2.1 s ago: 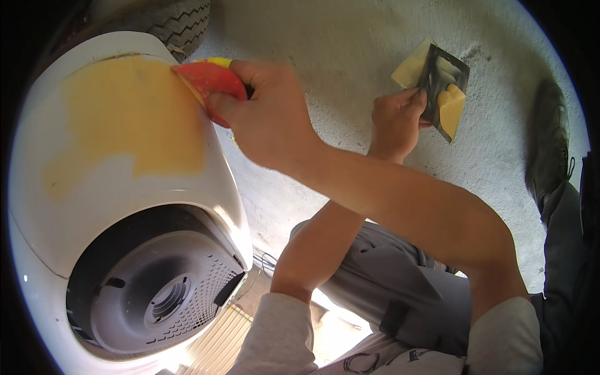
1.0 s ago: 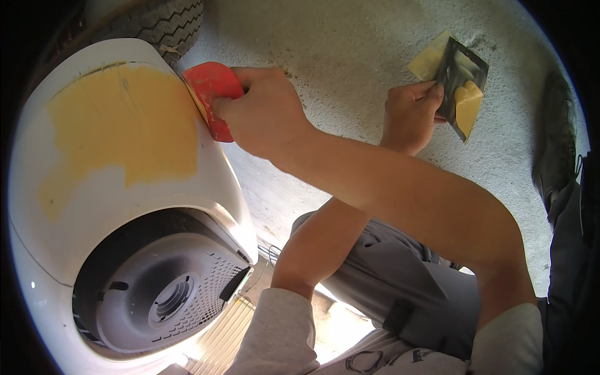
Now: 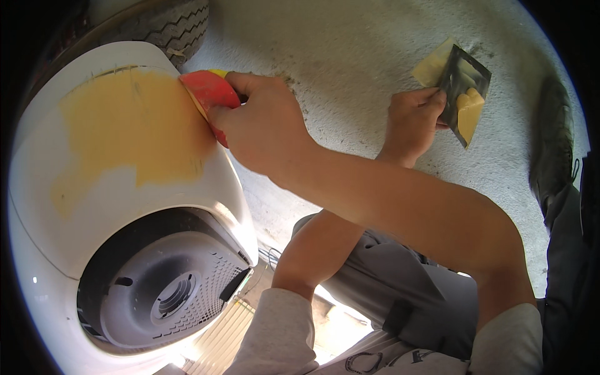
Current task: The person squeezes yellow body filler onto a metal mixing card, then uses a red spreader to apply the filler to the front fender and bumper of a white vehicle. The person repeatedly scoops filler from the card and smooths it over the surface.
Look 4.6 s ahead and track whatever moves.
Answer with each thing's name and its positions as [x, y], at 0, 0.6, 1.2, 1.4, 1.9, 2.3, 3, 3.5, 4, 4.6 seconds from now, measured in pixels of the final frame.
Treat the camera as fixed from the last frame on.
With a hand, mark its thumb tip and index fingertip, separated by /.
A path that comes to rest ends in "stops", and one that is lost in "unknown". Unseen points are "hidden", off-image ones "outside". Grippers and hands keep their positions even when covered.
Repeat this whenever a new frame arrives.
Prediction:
red plastic spreader: [211, 98] [252, 108] [188, 132] [151, 212] [412, 4] outside [239, 151] [246, 141] [217, 92] hidden
metal mixing cards with yellow filler: [457, 88] [461, 92] [462, 91] [463, 91] [379, 23] [369, 3] [408, 89] [413, 88] [420, 83] [388, 50]
left hand: [442, 91]/[449, 93] [446, 92]/[451, 94] [444, 94]/[451, 96] [446, 94]/[452, 96] [354, 23]/[368, 9] [348, 23]/[355, 9] [389, 106]/[401, 103] [394, 108]/[405, 104] [401, 104]/[408, 105] [388, 81]/[397, 75]
right hand: [218, 116]/[208, 104] [250, 120]/[250, 107] [200, 152]/[193, 135] [176, 209]/[162, 199] [483, 38]/[478, 31] outside [240, 142]/[242, 151] [247, 128]/[252, 144] [221, 79]/[226, 100] unknown

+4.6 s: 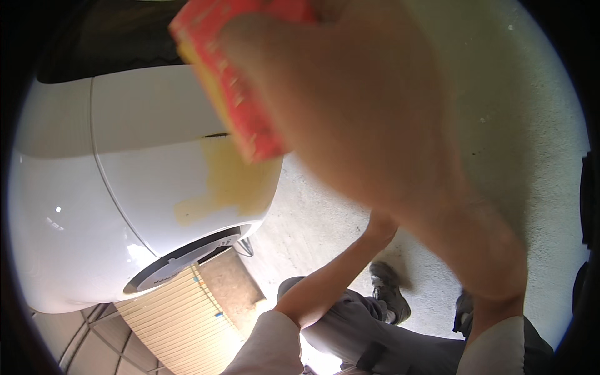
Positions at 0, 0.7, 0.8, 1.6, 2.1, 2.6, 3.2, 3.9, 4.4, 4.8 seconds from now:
red plastic spreader: [239, 75] [445, 150] [442, 161] [274, 115] [266, 108] [270, 96] [285, 107] [232, 101] [282, 112] [203, 92]
metal mixing cards with yellow filler: [418, 175] [402, 136] [401, 136] [391, 198] [394, 199] [397, 201] [398, 205] [401, 201] [398, 206] [404, 198]
left hand: [404, 190]/[413, 184] [386, 162]/[393, 151] [382, 163]/[388, 152] [376, 212]/[385, 208] [380, 215]/[388, 210] [382, 219]/[391, 214] [384, 221]/[392, 216] [386, 220]/[394, 216] [384, 223]/[393, 219] [388, 218]/[397, 215]
right hand: [234, 55]/[255, 89] [468, 165]/[450, 155] [459, 172]/[442, 164] [280, 145]/[260, 112] [279, 130]/[253, 108] [285, 126]/[258, 96] [294, 130]/[276, 109] [237, 119]/[212, 106] [292, 133]/[275, 115] [214, 93]/[189, 80]

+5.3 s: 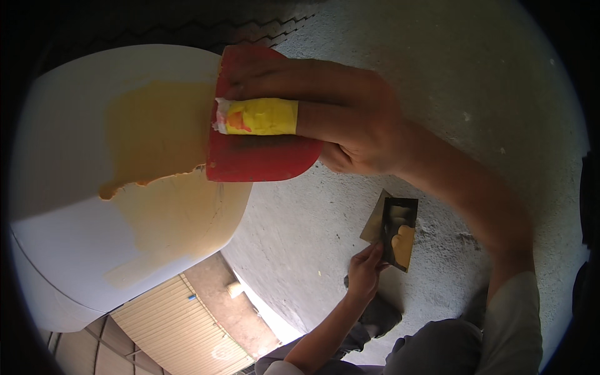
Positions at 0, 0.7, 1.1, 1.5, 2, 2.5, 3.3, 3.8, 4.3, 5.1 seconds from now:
red plastic spreader: [262, 117] [400, 233] [437, 144] [178, 150] [294, 130] [382, 233] [169, 197] [328, 224] [363, 160] [357, 224]
metal mixing cards with yellow filler: [394, 230] [373, 172] [362, 189] [370, 204] [359, 216] [359, 182] [354, 210] [356, 259] [342, 207] [319, 214]
left hand: [377, 246]/[385, 241] [362, 219]/[378, 200] [352, 224]/[360, 209] [357, 235]/[367, 218] [349, 243]/[356, 228] [355, 233]/[370, 211] [349, 240]/[356, 222] [334, 248]/[342, 231] [337, 237]/[340, 222] [319, 245]/[325, 229]
right hand: [263, 139]/[231, 123] [413, 257]/[398, 243] [436, 162]/[426, 134] [230, 185]/[162, 163] [301, 153]/[283, 148] [389, 251]/[377, 238] [220, 219]/[155, 235] [348, 252]/[334, 249] [374, 203]/[357, 193] [364, 241]/[355, 240]

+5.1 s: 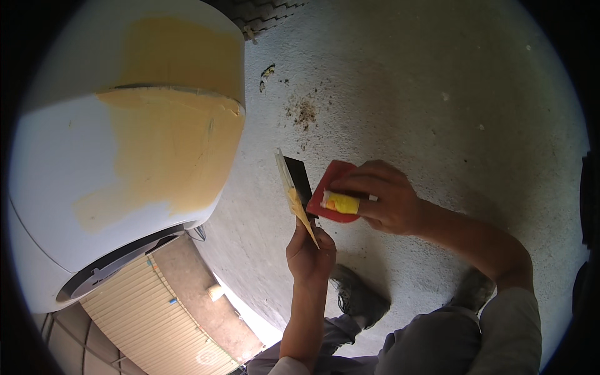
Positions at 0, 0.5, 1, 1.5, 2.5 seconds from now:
red plastic spreader: [336, 192] [271, 117] [438, 117] hidden hidden
metal mixing cards with yellow filler: [297, 192] [303, 201] [356, 166] [534, 70] hidden
left hand: [297, 225]/[303, 208] [300, 229]/[303, 216] [343, 203]/[356, 181] [499, 158]/[519, 106] unknown
right hand: [344, 212]/[334, 207] [277, 155]/[264, 138] [456, 108]/[441, 80] unknown

